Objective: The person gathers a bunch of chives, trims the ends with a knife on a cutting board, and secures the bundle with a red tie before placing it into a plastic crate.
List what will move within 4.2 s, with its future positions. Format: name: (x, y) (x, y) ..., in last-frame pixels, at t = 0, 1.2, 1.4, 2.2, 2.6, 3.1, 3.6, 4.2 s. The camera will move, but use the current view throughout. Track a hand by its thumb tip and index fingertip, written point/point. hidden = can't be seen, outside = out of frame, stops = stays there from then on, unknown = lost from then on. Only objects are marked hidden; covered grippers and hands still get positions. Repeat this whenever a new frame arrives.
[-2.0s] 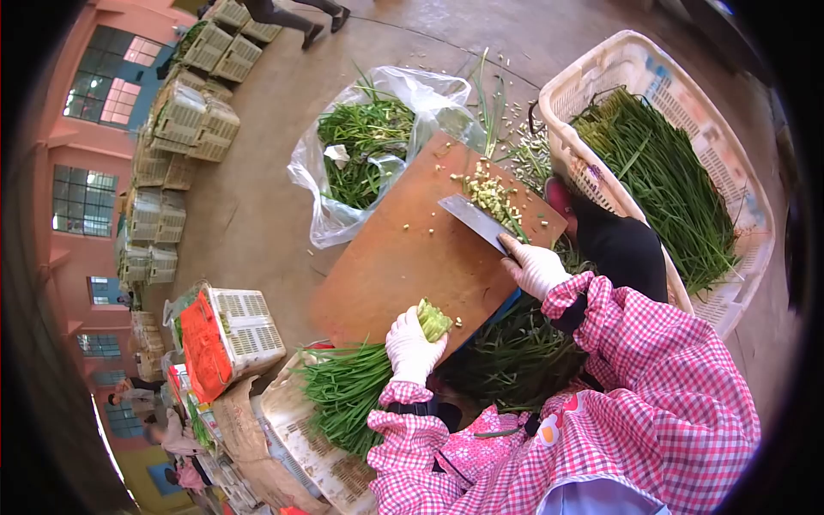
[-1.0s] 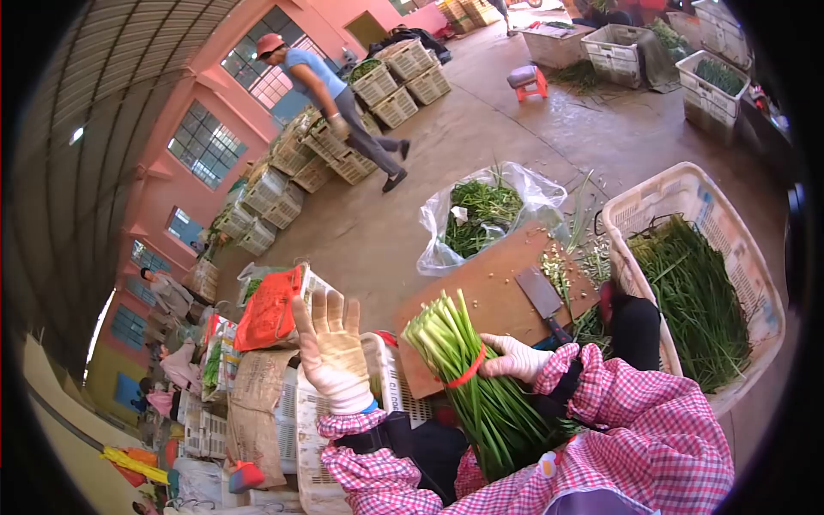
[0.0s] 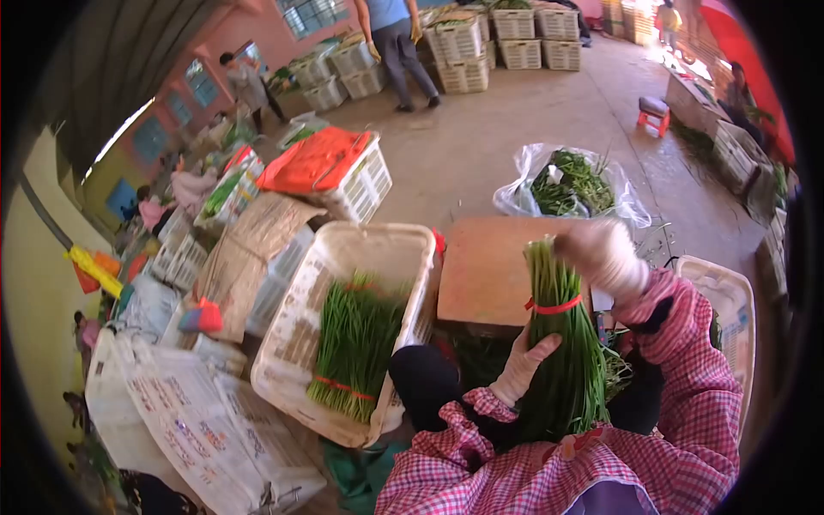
chive bundle tied with red band: (563, 348) (452, 305) (459, 303) (435, 302) (427, 302) (436, 303) (462, 311) (444, 320)
left hand: (550, 336)/(551, 318) (371, 323)/(390, 294) (381, 320)/(404, 291) unknown
right hand: (561, 254)/(551, 243) (596, 332)/(595, 309) (557, 330)/(571, 316) (563, 314)/(565, 297) (657, 304)/(641, 312) (644, 355)/(645, 336) (662, 316)/(651, 303) (479, 379)/(485, 341)

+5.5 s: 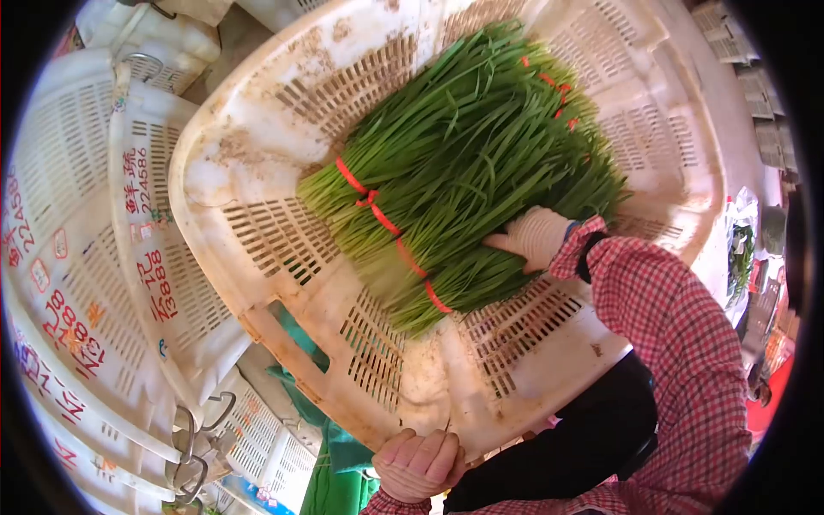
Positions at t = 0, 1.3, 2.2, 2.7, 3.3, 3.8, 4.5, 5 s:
chive bundle tied with red band: (496, 251) (556, 259) stops
white plastic crate of tied chive bundles: (444, 219) (510, 170) (504, 155) (500, 156) (493, 163) (487, 156) (547, 146) (515, 150)
left hand: (456, 445)/(453, 441) (459, 441)/(459, 444) (471, 437)/(472, 433) (470, 442)/(475, 429) (461, 439)/(466, 428) (483, 449)/(481, 438) (671, 463)/(690, 446) (681, 445)/(678, 432)
right hand: (525, 264)/(490, 239) (656, 496)/(668, 477) (590, 152)/(593, 145) (715, 123)/(732, 102) (588, 177)/(586, 172) unknown

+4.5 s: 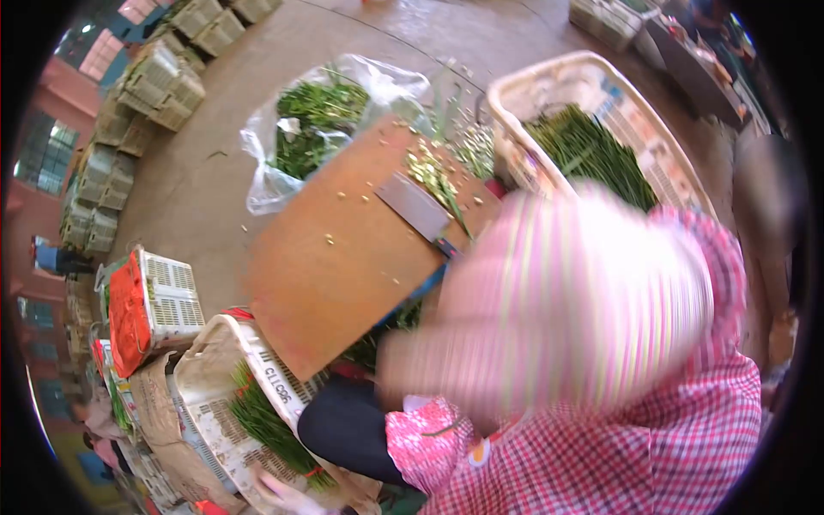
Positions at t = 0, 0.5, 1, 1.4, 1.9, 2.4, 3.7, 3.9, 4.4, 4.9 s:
red tie strip: hidden hidden hidden hidden hidden hidden (192, 266) (265, 320) (351, 352) (357, 335)
left hand: (283, 473)/(267, 467) (360, 351)/(362, 341) (392, 371)/(372, 345) (344, 419)/(322, 402) (369, 492)/(381, 495) (332, 487)/(312, 486) (279, 452)/(261, 435) (278, 395)/(275, 360) (327, 354)/(348, 334) (335, 344)/(343, 351)
right hand: (496, 360)/(456, 326) (615, 264)/(600, 243) (432, 372)/(422, 365) (469, 337)/(449, 316) (455, 358)/(425, 327) (401, 349)/(392, 340) (212, 217)/(212, 217) (339, 214)/(338, 217) (476, 305)/(453, 291) (406, 292)/(398, 282)

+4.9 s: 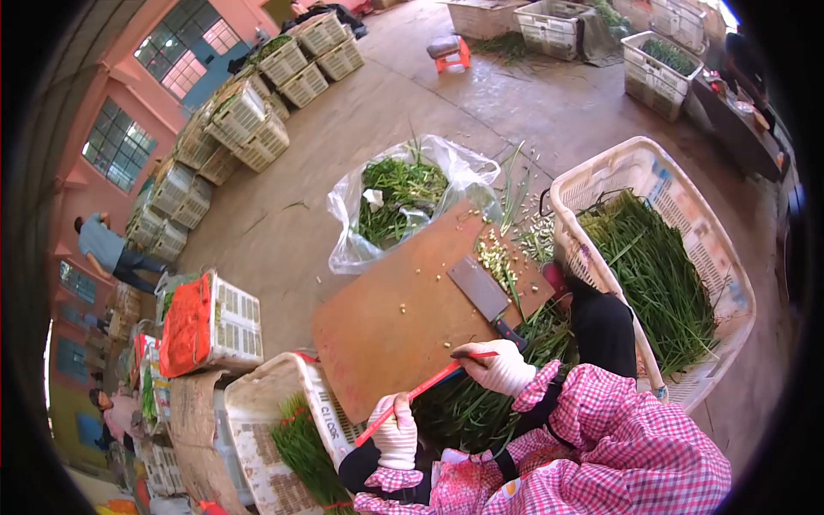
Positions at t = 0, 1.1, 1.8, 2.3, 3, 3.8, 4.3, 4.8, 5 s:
cleaver with dark handle: (483, 295) (411, 343) (615, 140) (408, 326) (462, 340) (461, 238) (468, 241) stops
red tie strip: (418, 390) (332, 380) (335, 331) (355, 358) (367, 345) (395, 335) (420, 317) (401, 329) (411, 316)
left hand: (399, 395)/(404, 402) (336, 377)/(349, 373) (341, 375)/(356, 373) (338, 368)/(354, 366) (352, 353)/(367, 351) (377, 334)/(391, 329) (407, 311)/(416, 317) (379, 333)/(387, 347) (388, 338)/(396, 346)
right hand: (464, 362)/(459, 353) (424, 351)/(414, 333) (634, 181)/(627, 204) (433, 347)/(428, 336) (508, 333)/(492, 325) (485, 256)/(472, 243) (441, 290)/(433, 280) (589, 240)/(580, 217) (705, 271)/(707, 257)

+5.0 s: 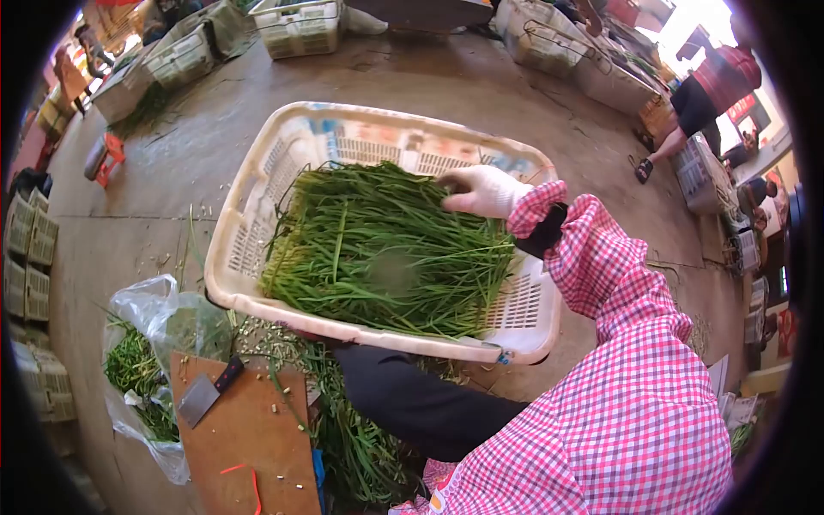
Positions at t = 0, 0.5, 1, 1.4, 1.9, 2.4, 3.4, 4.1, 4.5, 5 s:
bunch of loose untrimmed chives: hidden hidden hidden hidden hidden hidden hidden (443, 218) (450, 229) (446, 237)
left hand: outside/(270, 513) (282, 491)/(309, 483) (381, 408)/(404, 410) (446, 373)/(456, 372) (454, 377)/(460, 372) (446, 374)/(454, 369) outside (436, 334)/(444, 316) (436, 328)/(443, 313) (437, 325)/(443, 311)
right hand: (447, 209)/(438, 187) (489, 301)/(500, 305) (460, 305)/(476, 306) (468, 270)/(458, 257) (467, 294)/(459, 248) (481, 258)/(460, 225) (480, 209)/(476, 183) (478, 227)/(488, 196) (473, 259)/(479, 230) (472, 278)/(473, 244)

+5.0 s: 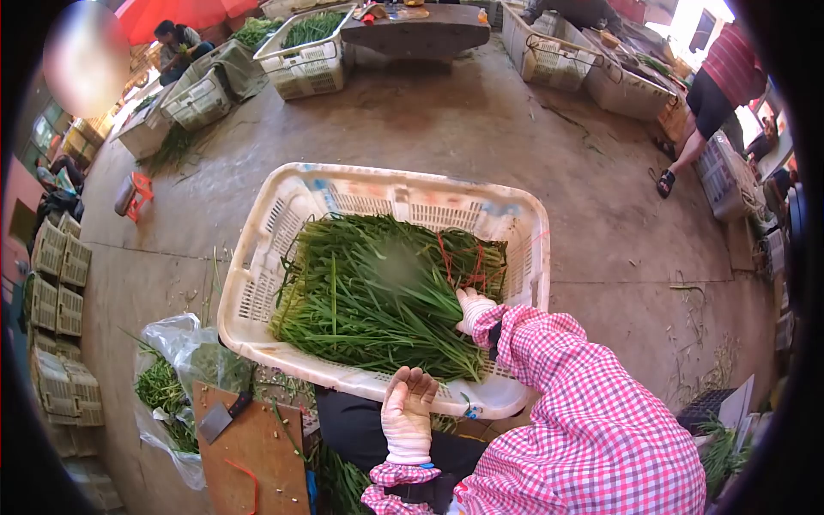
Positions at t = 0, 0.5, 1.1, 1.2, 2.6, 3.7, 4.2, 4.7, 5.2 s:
bunch of loose untrimmed chives: (412, 303) (427, 297) (421, 287) (416, 289) (372, 354) (285, 415) (273, 426) (210, 440) outside
left hand: (398, 384)/(405, 372) (398, 380)/(404, 369) (421, 361)/(421, 351) (434, 351)/(434, 347) (374, 375)/(383, 357) (333, 430)/(345, 400) (291, 447)/(298, 421) (282, 472)/(291, 422) (353, 512)/(350, 467)
right hand: (459, 329)/(463, 293) (467, 301)/(484, 263) (479, 299)/(474, 284) (475, 300)/(467, 287) (555, 291)/(550, 288) (437, 399)/(423, 389) (501, 340)/(496, 334) (427, 427)/(401, 386) (348, 419)/(303, 411)

